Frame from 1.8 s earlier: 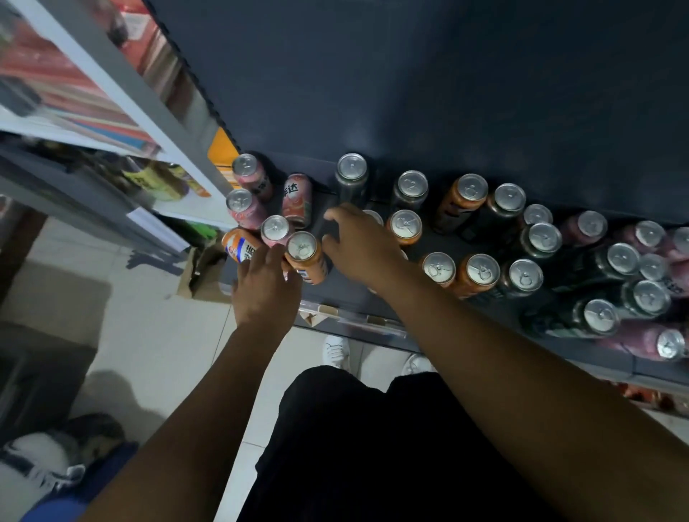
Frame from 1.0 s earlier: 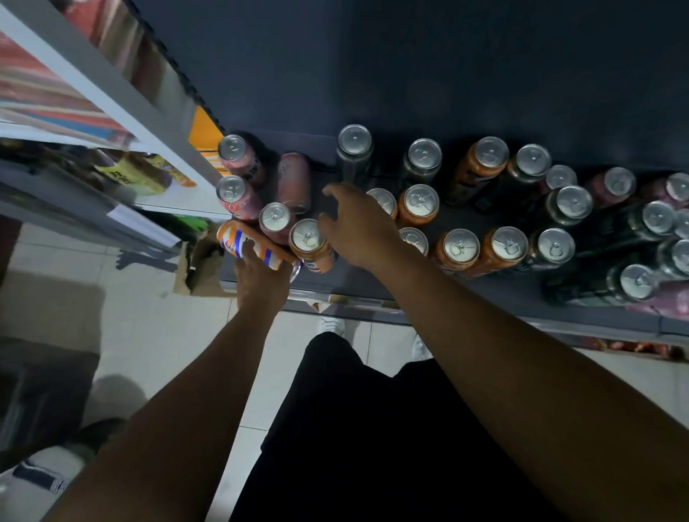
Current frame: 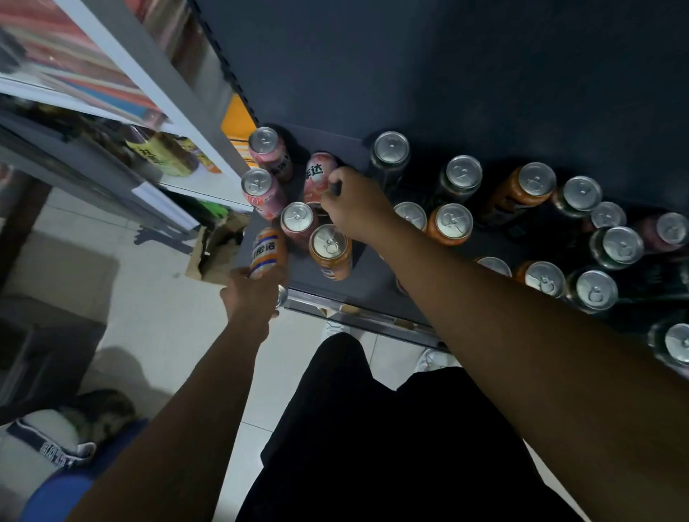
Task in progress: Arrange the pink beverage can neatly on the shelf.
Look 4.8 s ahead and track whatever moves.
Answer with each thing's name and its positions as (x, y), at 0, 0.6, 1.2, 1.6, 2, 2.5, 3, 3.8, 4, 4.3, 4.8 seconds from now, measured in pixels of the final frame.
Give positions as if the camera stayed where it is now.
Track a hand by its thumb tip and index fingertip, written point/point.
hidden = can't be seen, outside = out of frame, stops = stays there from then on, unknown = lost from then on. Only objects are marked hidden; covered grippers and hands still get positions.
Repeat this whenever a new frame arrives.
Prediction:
orange soda can with blue and white label: (267, 256) (278, 252) (264, 279) (290, 289) (281, 302) (267, 271) (276, 248) (285, 262) stops
pink beverage can: (319, 178) (321, 177) (322, 190) (325, 175) (328, 178) (340, 190) (335, 193) (344, 196) stops
left hand: (280, 269)/(255, 267) (285, 259)/(250, 236) (270, 298)/(246, 268) (300, 323)/(295, 308) (295, 298)/(288, 308) (289, 283)/(279, 272) (313, 267)/(279, 235) (286, 224)/(268, 196) (309, 199)/(304, 179) (384, 201)/(376, 169) (577, 324)/(563, 279)
right hand: (324, 193)/(329, 182) (306, 182)/(321, 174) (301, 205)/(331, 159) (312, 190)/(334, 139) (323, 197)/(335, 151) (346, 204)/(347, 175) (341, 204)/(337, 171) (380, 193)/(386, 171) (403, 200)/(412, 173) (456, 221)/(466, 202) (647, 343)/(639, 311)

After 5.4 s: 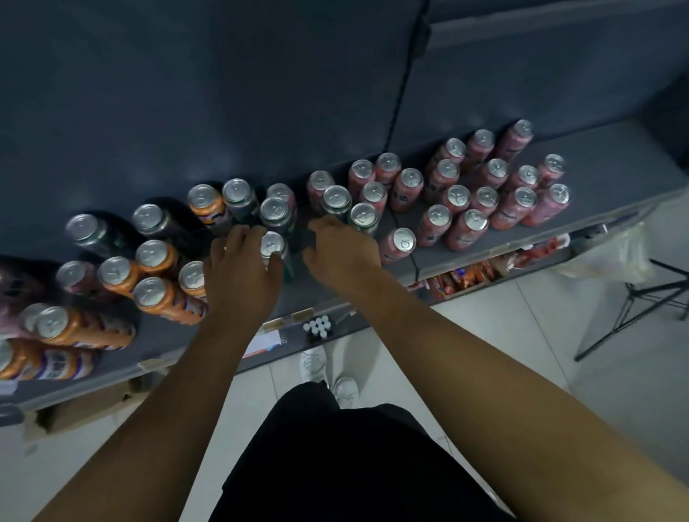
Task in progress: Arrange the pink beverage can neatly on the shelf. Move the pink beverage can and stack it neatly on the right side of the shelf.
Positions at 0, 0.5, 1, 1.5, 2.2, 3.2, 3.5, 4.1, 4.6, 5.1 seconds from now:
pink beverage can: (397, 244) (397, 244) (397, 244) (397, 244) (404, 240) (424, 131) (495, 133) outside outside outside
pink beverage can: (434, 224) (434, 224) (434, 224) (434, 224) (449, 202) (540, 109) (673, 101) outside outside outside
left hand: (272, 259)/(262, 239) (290, 247)/(282, 228) (390, 259)/(390, 237) (405, 260)/(391, 226) (426, 243)/(399, 227) (425, 91)/(444, 107) (534, 79)/(510, 112) outside outside outside
right hand: (309, 246)/(313, 223) (354, 235)/(353, 226) (423, 233)/(442, 205) (438, 245)/(436, 209) (447, 212)/(450, 193) (533, 87)/(513, 86) (666, 74)/(654, 69) outside outside outside

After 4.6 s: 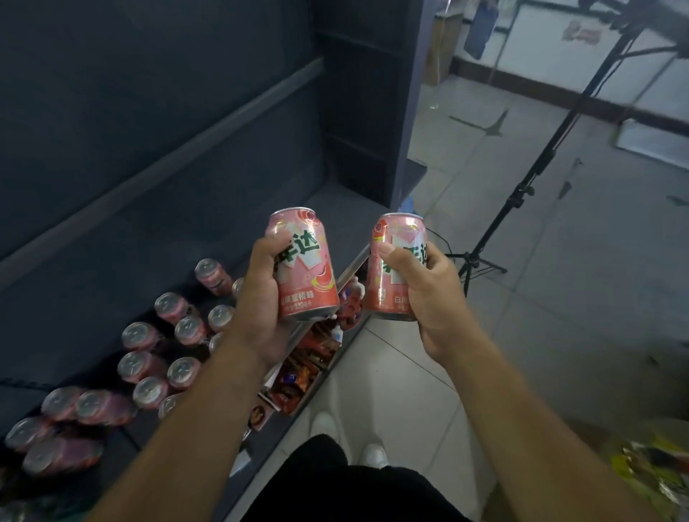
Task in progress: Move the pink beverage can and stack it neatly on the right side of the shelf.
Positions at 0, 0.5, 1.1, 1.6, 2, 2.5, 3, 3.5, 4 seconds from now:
pink beverage can: (301, 264) (299, 184) (291, 176) (316, 169) (315, 177) (306, 181) (308, 187) stops
pink beverage can: (396, 266) (358, 182) (333, 151) (340, 145) (340, 169) (326, 170) (322, 181) (324, 176) (323, 175)
left hand: (290, 237)/(318, 245) (303, 154)/(305, 165) (296, 156)/(284, 156) (329, 159)/(307, 153) (333, 168)/(309, 174) (323, 183)/(302, 176) (322, 188)/(302, 180) (317, 184)/(295, 180) (305, 193)/(280, 193)
right hand: (380, 246)/(391, 236) (337, 159)/(350, 157) (318, 133)/(323, 135) (329, 134)/(331, 131) (332, 164)/(335, 154) (325, 177)/(324, 164) (326, 185)/(321, 169) (329, 178)/(324, 163) (318, 177)/(306, 166)

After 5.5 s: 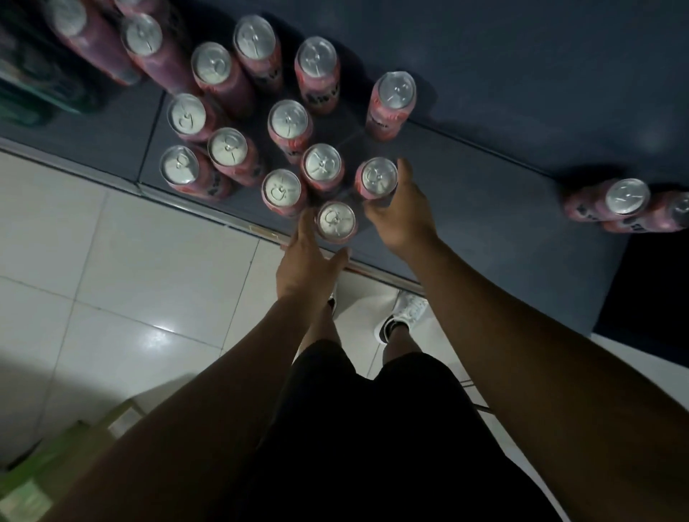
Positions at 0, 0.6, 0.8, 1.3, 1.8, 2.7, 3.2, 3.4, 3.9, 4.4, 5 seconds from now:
pink beverage can: (336, 223) (334, 227) (348, 225) (502, 200) (624, 219) (586, 222) (591, 230) (601, 237) stops
pink beverage can: (376, 180) (401, 198) (430, 215) (586, 218) outside (672, 255) (650, 254) stops
left hand: (349, 249)/(319, 210) (364, 248)/(332, 213) (369, 242)/(347, 205) (540, 178)/(507, 159) outside/(626, 201) (592, 260)/(583, 222) (596, 266)/(580, 220) (611, 273)/(604, 222) (586, 265)/(605, 215) (500, 243)/(489, 190) (299, 235)/(273, 193)
right hand: (363, 203)/(396, 163) (382, 200)/(412, 187) (424, 196)/(442, 191) (623, 188)/(595, 191) outside (650, 251)/(688, 245) (623, 254)/(655, 249) (618, 260)/(650, 249) (619, 273)/(667, 242) (532, 248)/(557, 202) (342, 219)/(364, 173)

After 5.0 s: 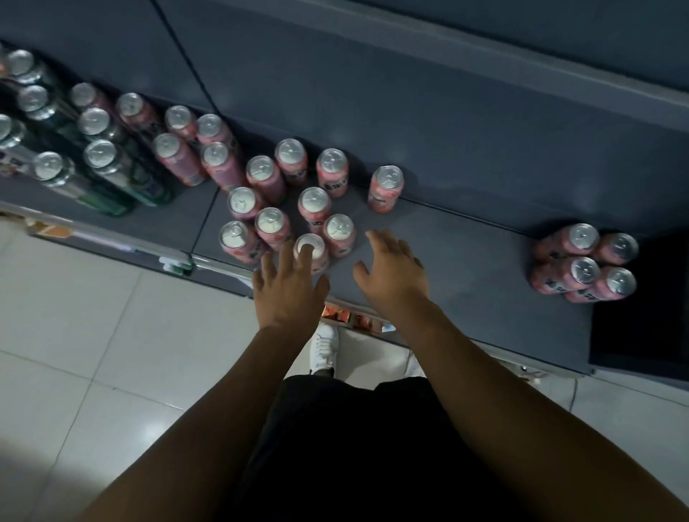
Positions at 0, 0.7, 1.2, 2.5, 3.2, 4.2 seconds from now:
pink beverage can: (311, 254) (314, 255) (311, 247) (485, 223) (553, 291) (542, 302)
pink beverage can: (339, 234) (338, 235) (355, 228) (561, 246) (641, 327) (601, 316)
left hand: (326, 276)/(306, 247) (317, 271)/(304, 231) (326, 252)/(302, 228) (534, 228)/(521, 207) (599, 322)/(586, 278) (580, 329)/(564, 287)
right hand: (358, 262)/(371, 230) (327, 249)/(346, 212) (335, 239)/(358, 216) (564, 223)/(565, 226) (625, 324)/(653, 315) (573, 320)/(611, 308)

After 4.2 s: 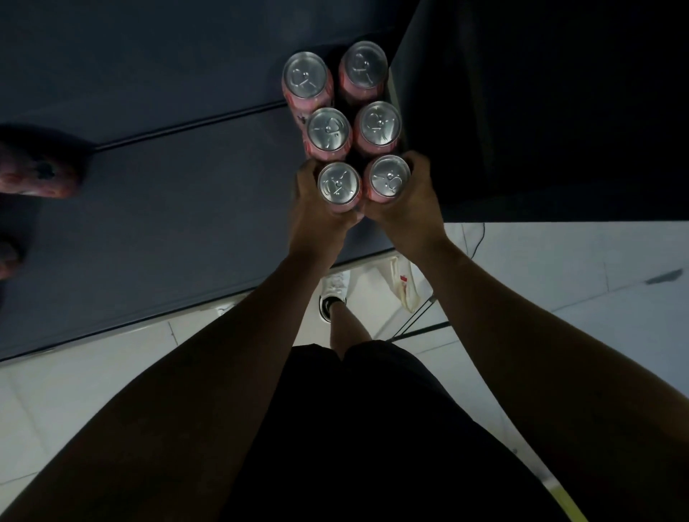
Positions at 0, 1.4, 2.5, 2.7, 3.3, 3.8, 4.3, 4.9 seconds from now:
pink beverage can: (339, 187) (360, 184) stops
pink beverage can: outside outside outside outside outside outside outside (150, 198)
left hand: (368, 213)/(328, 167) outside outside outside outside outside outside outside
right hand: (351, 209)/(394, 162) outside/(2, 238) outside outside outside outside outside (16, 200)/(87, 185)

